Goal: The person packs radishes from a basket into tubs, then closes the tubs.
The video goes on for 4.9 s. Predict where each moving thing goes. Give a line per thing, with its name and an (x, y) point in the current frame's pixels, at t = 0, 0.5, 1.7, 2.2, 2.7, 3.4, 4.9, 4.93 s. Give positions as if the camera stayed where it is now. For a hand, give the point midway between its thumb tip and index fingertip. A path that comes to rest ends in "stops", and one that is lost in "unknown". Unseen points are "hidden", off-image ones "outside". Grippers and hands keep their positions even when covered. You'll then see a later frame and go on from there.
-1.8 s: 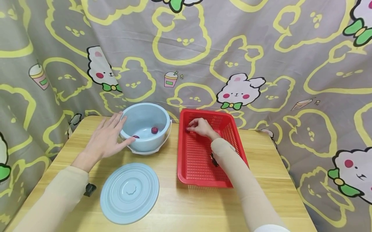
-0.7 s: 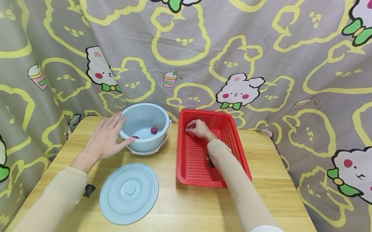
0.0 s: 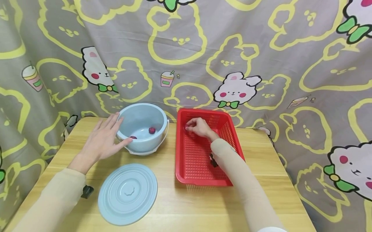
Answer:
small red radish: (187, 128) (185, 125) (173, 114) (161, 113) (150, 116) (144, 121) (145, 132) (145, 132)
right hand: (186, 128) (183, 125) (174, 114) (162, 114) (150, 117) (143, 123) (150, 130) (150, 131)

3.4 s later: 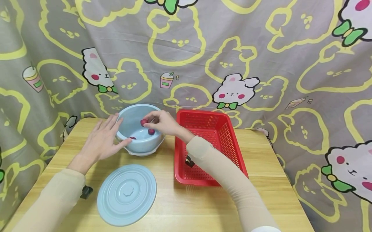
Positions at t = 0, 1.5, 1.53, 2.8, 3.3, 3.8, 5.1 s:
small red radish: (144, 122) (145, 133) stops
right hand: (143, 123) (149, 130) (149, 131) (141, 195) (146, 196) stops

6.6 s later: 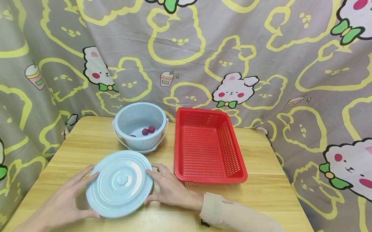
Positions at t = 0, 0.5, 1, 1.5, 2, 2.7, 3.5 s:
round light blue lid: (120, 183) (117, 178) (119, 171) (126, 156) (132, 138) (136, 125) (142, 120)
left hand: (98, 196) (93, 192) (93, 185) (101, 169) (108, 150) (116, 134) (123, 128)
right hand: (144, 187) (141, 182) (144, 175) (151, 161) (155, 144) (158, 130) (161, 124)

